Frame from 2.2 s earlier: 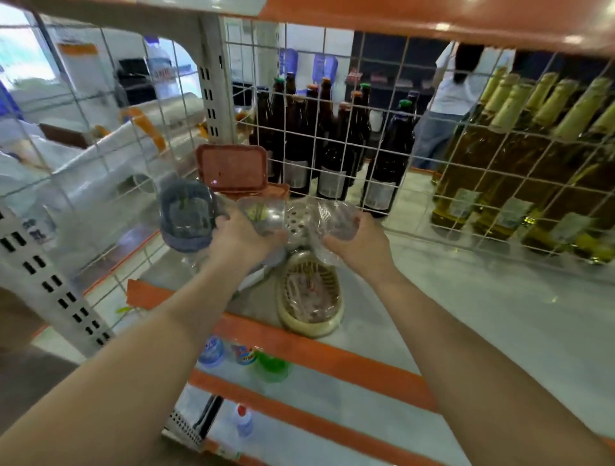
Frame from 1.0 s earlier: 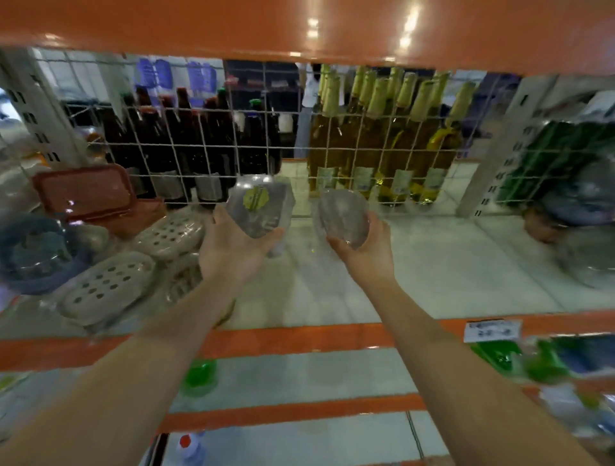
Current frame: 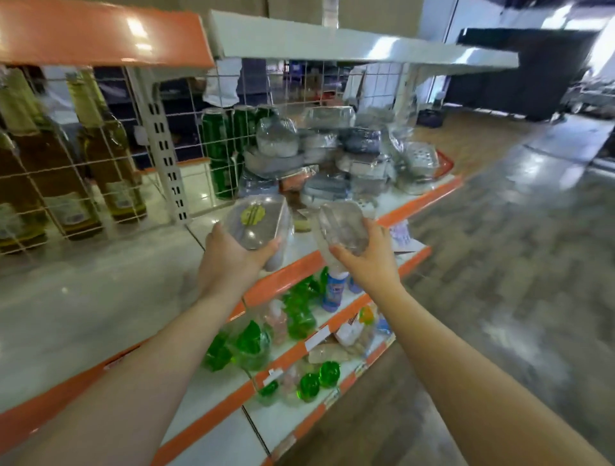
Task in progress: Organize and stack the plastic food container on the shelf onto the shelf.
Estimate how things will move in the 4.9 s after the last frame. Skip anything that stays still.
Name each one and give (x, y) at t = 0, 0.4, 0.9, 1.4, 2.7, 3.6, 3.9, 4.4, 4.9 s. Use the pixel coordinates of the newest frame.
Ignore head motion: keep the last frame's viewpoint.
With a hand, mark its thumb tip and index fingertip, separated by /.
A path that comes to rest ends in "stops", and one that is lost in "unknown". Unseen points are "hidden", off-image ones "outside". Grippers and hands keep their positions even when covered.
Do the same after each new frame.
grey translucent box with yellow sticker: (259, 224) (271, 182) (290, 180) (294, 182) (289, 184) stops
clear wrapped plastic box: (340, 228) (340, 178) (334, 168) (335, 169) hidden hidden hidden hidden hidden
left hand: (279, 236)/(234, 225) (289, 193)/(250, 179) (309, 187)/(264, 179) (303, 194)/(269, 177) outside outside outside outside outside
right hand: (330, 242)/(365, 213) (331, 194)/(357, 162) (325, 177)/(341, 161) (329, 178)/(340, 159) (81, 319)/(79, 292) outside outside outside outside

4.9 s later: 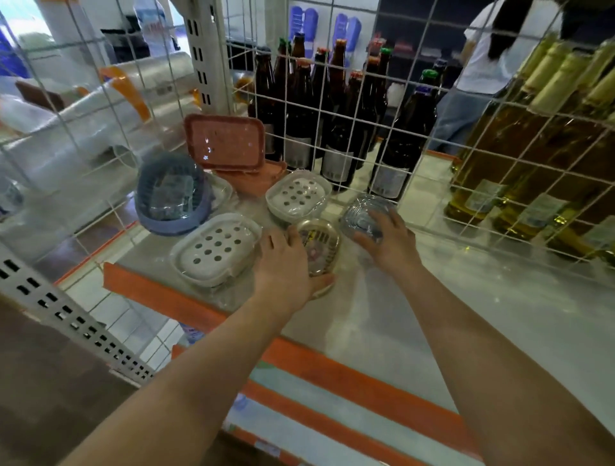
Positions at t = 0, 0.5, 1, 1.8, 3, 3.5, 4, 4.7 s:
yellow oval slotted container: (314, 250) (313, 252) (313, 256) (391, 287) outside hidden hidden outside
small blue-grey ribbed container: (365, 218) (368, 216) (372, 224) (502, 313) hidden hidden hidden outside
left hand: (337, 271)/(289, 225) (325, 275)/(291, 220) (321, 279)/(290, 227) (414, 316)/(360, 258) unknown
right hand: (352, 231)/(369, 209) (346, 214)/(384, 201) (352, 226)/(391, 211) (483, 319)/(535, 293) unknown

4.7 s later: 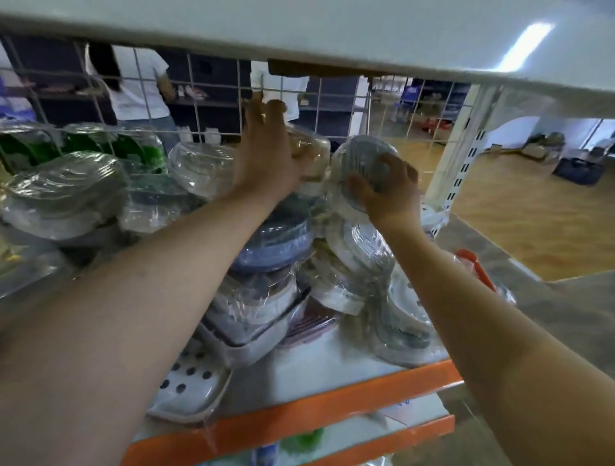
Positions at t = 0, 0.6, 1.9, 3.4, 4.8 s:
small blue-grey ribbed container: (364, 171) (368, 182) (420, 237) hidden hidden
left hand: (321, 146)/(285, 99) (308, 146)/(280, 113) (362, 214)/(357, 198) outside unknown
right hand: (351, 173)/(383, 147) (357, 182)/(381, 161) (400, 243)/(424, 212) outside outside

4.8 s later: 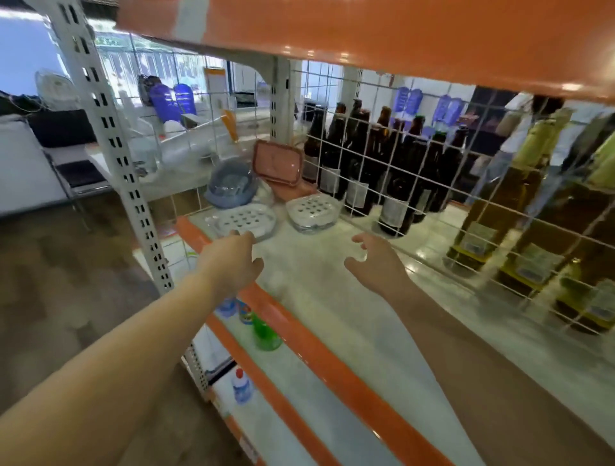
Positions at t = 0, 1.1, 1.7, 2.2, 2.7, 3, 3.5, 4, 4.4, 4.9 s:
larger white perforated container: (242, 221) (247, 215) (246, 216) (263, 212) (363, 279) (519, 415) hidden hidden hidden hidden
smaller white perforated container: (313, 210) (324, 212) (313, 213) (331, 220) (468, 311) outside hidden hidden hidden hidden
left hand: (260, 255)/(250, 239) (258, 233)/(232, 203) (257, 233)/(229, 203) (271, 231)/(245, 205) (372, 310)/(333, 265) outside/(457, 366) unknown
right hand: (344, 257)/(351, 235) (320, 219)/(345, 222) (290, 216)/(331, 209) (307, 224)/(346, 216) (435, 320)/(508, 305) outside unknown

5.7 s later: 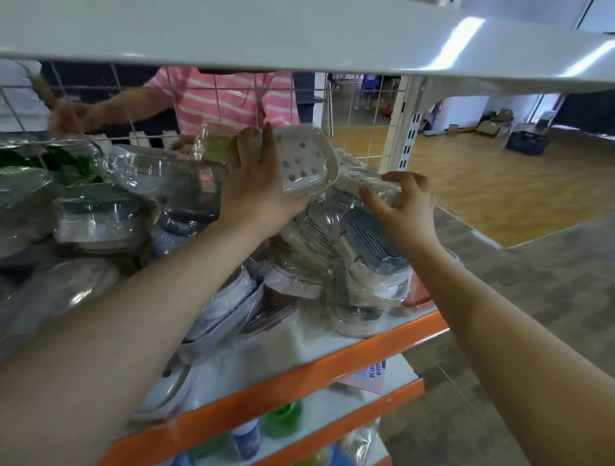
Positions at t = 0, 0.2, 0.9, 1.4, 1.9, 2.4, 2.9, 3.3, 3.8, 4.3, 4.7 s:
larger white perforated container: (300, 161) (292, 162) (203, 170) (201, 186) (207, 189) stops
left hand: (316, 196)/(269, 116) (308, 197)/(257, 116) (216, 198)/(143, 127) (186, 197)/(146, 156) (114, 255)/(84, 219) outside unknown
right hand: (361, 187)/(381, 175) (363, 193)/(383, 181) (302, 208)/(319, 180) (263, 220)/(281, 189) (230, 261)/(246, 228) (3, 443)/(48, 369) outside unknown

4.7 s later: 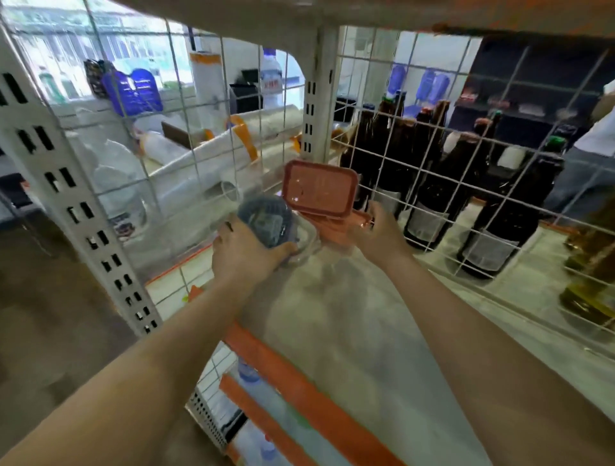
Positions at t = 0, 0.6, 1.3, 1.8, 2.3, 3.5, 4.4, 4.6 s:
blue oval container with clear lid: (266, 224) (269, 229) (256, 240) (253, 255) (384, 354) hidden hidden hidden
pink rectangular lidded container: (320, 189) (319, 188) (305, 195) (335, 234) (537, 416) hidden hidden hidden
left hand: (296, 243)/(237, 216) (287, 239)/(241, 214) (268, 250)/(223, 225) (266, 270)/(218, 241) (415, 406)/(355, 334) unknown
right hand: (332, 220)/(356, 204) (330, 197)/(346, 180) (318, 205)/(339, 195) (348, 255)/(369, 233) (576, 462)/outside unknown

